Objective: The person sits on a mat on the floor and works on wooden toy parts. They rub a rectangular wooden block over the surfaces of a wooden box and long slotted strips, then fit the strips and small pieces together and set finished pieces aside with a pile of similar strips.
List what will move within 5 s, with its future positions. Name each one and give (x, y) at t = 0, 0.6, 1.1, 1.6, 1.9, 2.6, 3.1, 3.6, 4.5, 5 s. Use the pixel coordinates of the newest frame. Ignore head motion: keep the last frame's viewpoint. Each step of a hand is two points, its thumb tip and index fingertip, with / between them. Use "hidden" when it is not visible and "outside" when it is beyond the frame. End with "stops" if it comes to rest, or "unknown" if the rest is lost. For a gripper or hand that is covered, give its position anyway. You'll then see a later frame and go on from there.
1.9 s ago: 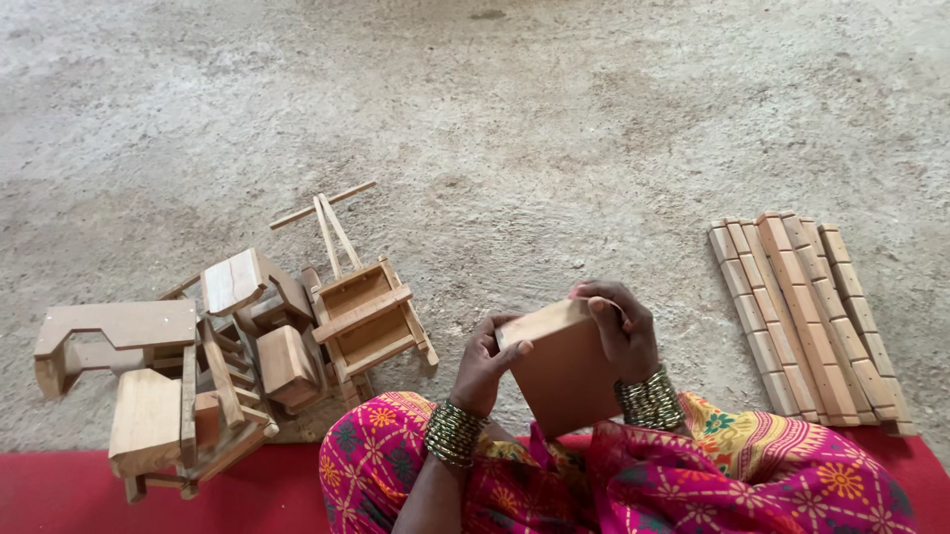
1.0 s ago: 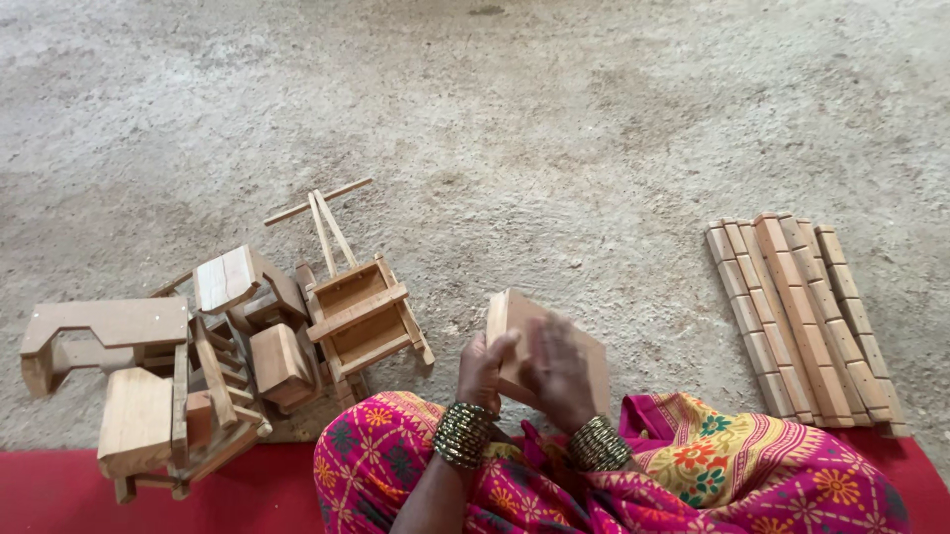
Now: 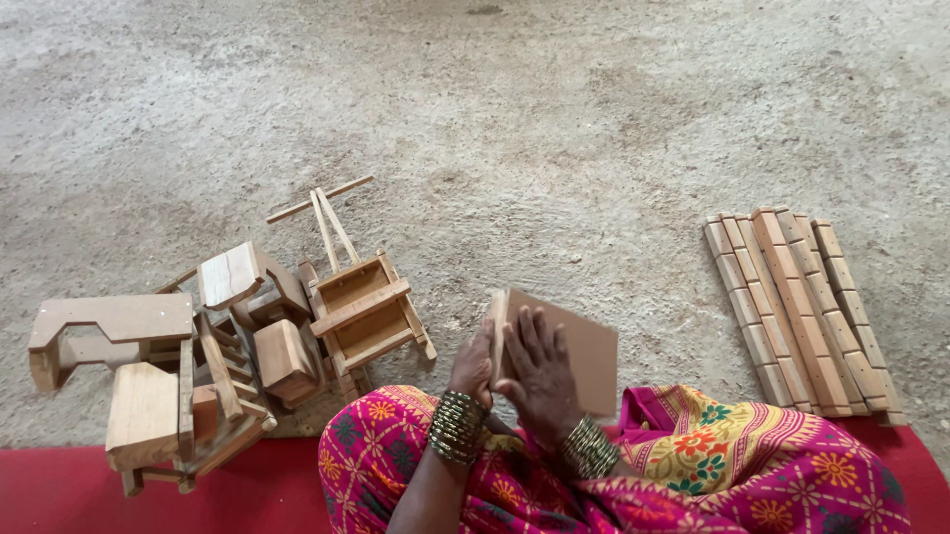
shallow rectangular wooden box: (555, 353) (581, 364) (563, 344) (549, 323) (558, 330) (552, 350) (556, 354) (557, 354) (534, 350) (548, 342)
left hand: (483, 320)/(507, 332) (506, 323)/(534, 330) (478, 310)/(506, 320) (461, 311)/(488, 305) (486, 316)/(511, 313) (501, 323)/(521, 330) (504, 319)/(524, 334) (497, 321)/(524, 321) (438, 318)/(495, 304) (532, 342)/(531, 322)
right hand: (502, 387)/(514, 326) (529, 315)/(532, 279) (632, 292)/(618, 297) (631, 303)/(605, 306) (629, 313)/(617, 306) (527, 327)/(537, 282) (513, 328)/(523, 278) (507, 360)/(519, 312) (577, 328)/(560, 345) (592, 322)/(576, 316)

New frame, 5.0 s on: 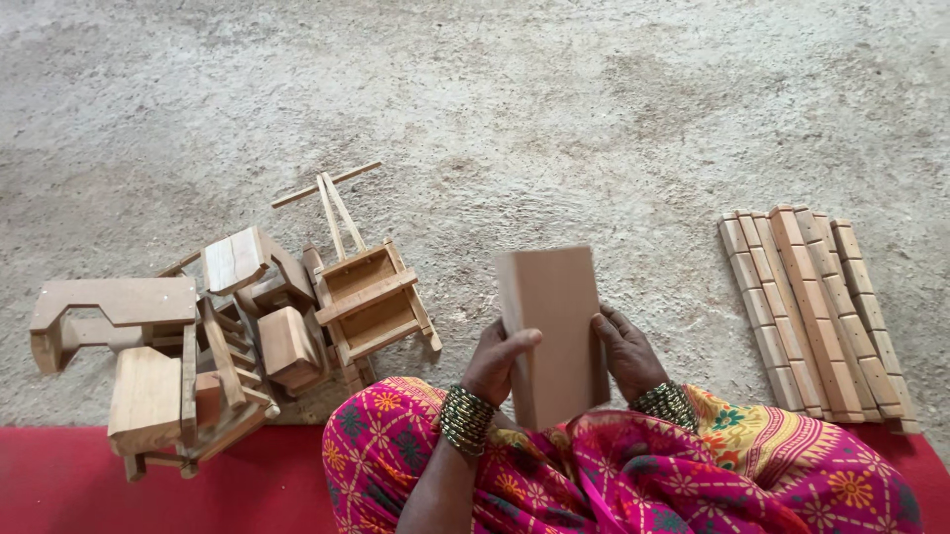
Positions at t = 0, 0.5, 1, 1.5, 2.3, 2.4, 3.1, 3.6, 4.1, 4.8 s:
shallow rectangular wooden box: (554, 337) (584, 357) (568, 363) (534, 368) (518, 343) (534, 348) (543, 352) (570, 373) (577, 341) (579, 346)
small brown piece of sandpaper: hidden (657, 272) hidden hidden (569, 383) hidden hidden hidden (593, 301) hidden
left hand: (538, 336)/(536, 315) (571, 383)/(569, 349) (575, 383)/(570, 349) (474, 309)/(521, 309) (460, 302)/(488, 293) (467, 310)/(499, 301) (472, 311)/(513, 306) (506, 311)/(542, 311) (498, 306)/(514, 300) (514, 345)/(502, 325)
right hand: (599, 318)/(582, 311) (658, 276)/(647, 262) (602, 297)/(589, 288) (518, 340)/(516, 316) (579, 370)/(564, 349) (549, 385)/(545, 353) (516, 398)/(527, 336) (615, 310)/(603, 303) (580, 331)/(585, 322) (557, 342)/(556, 330)

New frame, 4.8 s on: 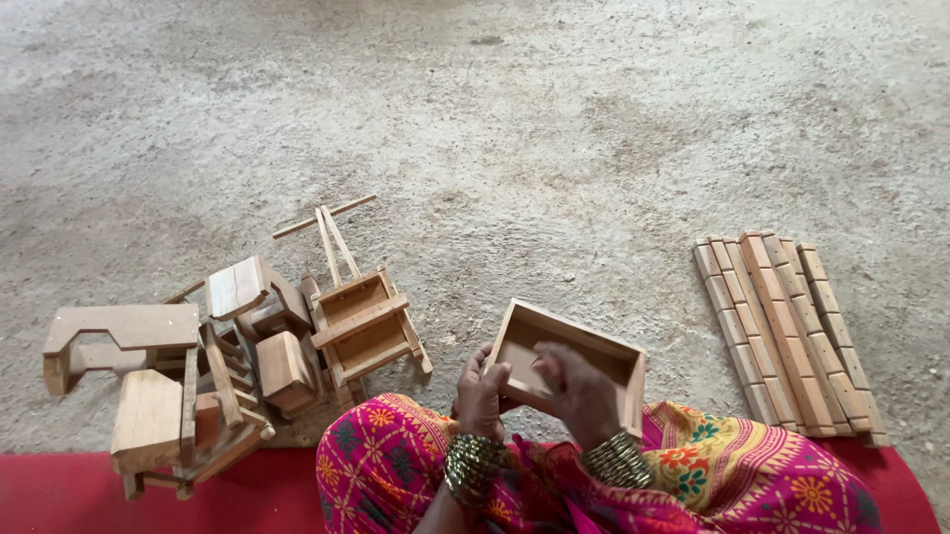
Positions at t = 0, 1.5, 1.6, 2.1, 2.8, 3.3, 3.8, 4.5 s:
shallow rectangular wooden box: (567, 368) (572, 358) (564, 356) (488, 287) (334, 284) (432, 267) (322, 320) (298, 315)
small brown piece of sandpaper: hidden hidden hidden (664, 330) (609, 379) (461, 307) (351, 334) hidden
left hand: (504, 367)/(493, 348) (532, 382)/(511, 350) (526, 377)/(505, 343) (438, 316)/(425, 310) (347, 320)/(352, 318) (441, 325)/(412, 316) (347, 357)/(344, 370) (490, 342)/(470, 315)
right hand: (545, 364)/(544, 352) (539, 376)/(538, 367) (549, 373)/(549, 363) (668, 339)/(664, 334) (625, 374)/(619, 359) (462, 298)/(456, 290) (352, 336)/(353, 329) (475, 335)/(463, 331)

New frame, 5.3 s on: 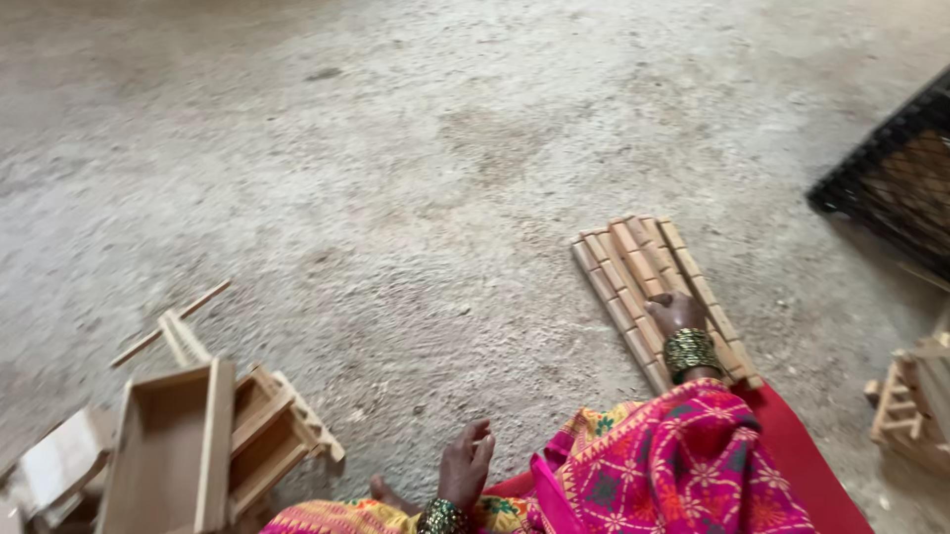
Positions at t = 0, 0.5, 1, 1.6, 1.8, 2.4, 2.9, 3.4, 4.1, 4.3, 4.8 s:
reddish wooden strip with zigzag grooves: (653, 294) (641, 299) (645, 299) (623, 301) (619, 299) (624, 299) (624, 300) (623, 302) (585, 313) (585, 309) (571, 316)
right hand: (639, 296)/(647, 293) (647, 328)/(655, 323) (653, 329)/(654, 322) (629, 333)/(628, 324) (624, 331)/(625, 320) (622, 329)/(625, 312) (625, 324)/(624, 312) (623, 322)/(622, 312) (589, 319)/(603, 306) (587, 322)/(606, 304) (576, 329)/(599, 316)

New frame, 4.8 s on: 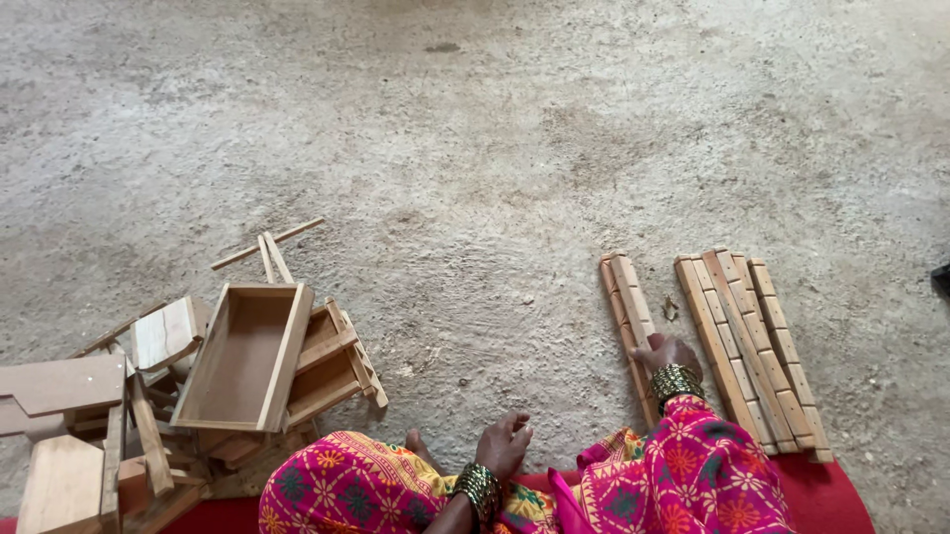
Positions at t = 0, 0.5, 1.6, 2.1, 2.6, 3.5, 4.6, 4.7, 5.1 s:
light notched wooden strip: (641, 329) (563, 351) (539, 369) (574, 413) (585, 397) (571, 342) (582, 308) (581, 307) (574, 314)
reddish wooden strip with zigzag grooves: (625, 335) (551, 363) (546, 386) stops
pale greyish wooden strip: hidden (560, 365) (523, 382) stops
left hand: (533, 424)/(529, 411) (528, 410)/(523, 398) (536, 409)/(527, 393) (540, 443)/(565, 454) (552, 458)/(562, 469) (554, 447)/(555, 443) (572, 507)/(547, 504) (571, 516)/(552, 517) (606, 507)/(613, 518)
right hand: (625, 350)/(652, 344) (561, 376)/(579, 371) (516, 369)/(528, 359) (608, 288)/(623, 273) (634, 265)/(636, 274) (546, 335)/(556, 328) (553, 353)/(571, 341) (551, 353)/(570, 341) (545, 357)/(562, 349)

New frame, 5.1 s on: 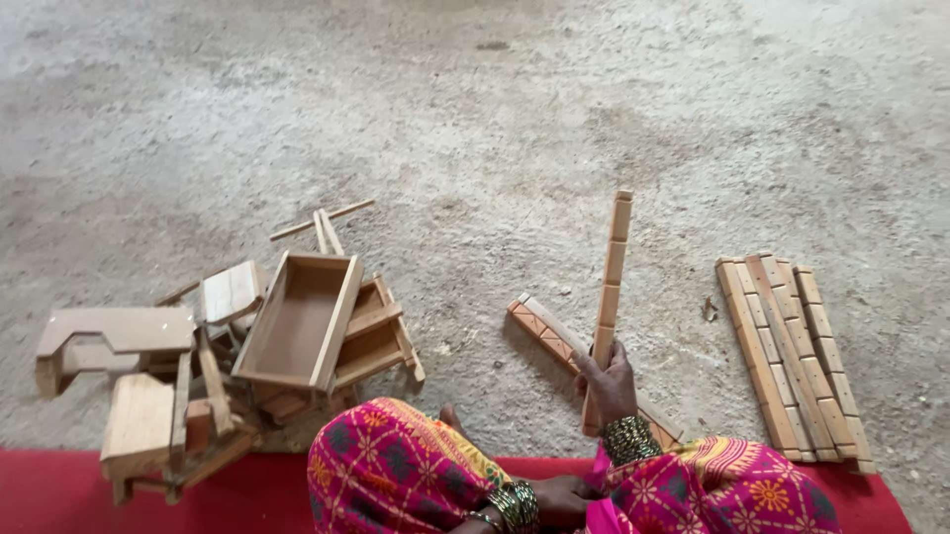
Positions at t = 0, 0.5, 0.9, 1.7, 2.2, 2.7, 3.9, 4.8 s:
small brown piece of sandpaper: hidden hidden hidden hidden hidden hidden (554, 369) (548, 339)
light notched wooden strip: (607, 311) (615, 310) (606, 299) (553, 296) (599, 357) (556, 339) (520, 352) (535, 367)
left hand: (630, 503)/(636, 516) (606, 510)/(583, 503) (656, 529)/outside (538, 354)/(537, 346) (540, 417)/(542, 394) (456, 311)/(452, 324) (531, 382)/(523, 360) (533, 397)/(534, 371)
right hand: (576, 351)/(593, 346) (582, 350)/(599, 343) (576, 344)/(592, 331) (550, 341)/(547, 329) (699, 293)/(681, 297) (672, 318)/(667, 303) (552, 372)/(546, 355) (548, 346)/(544, 332)

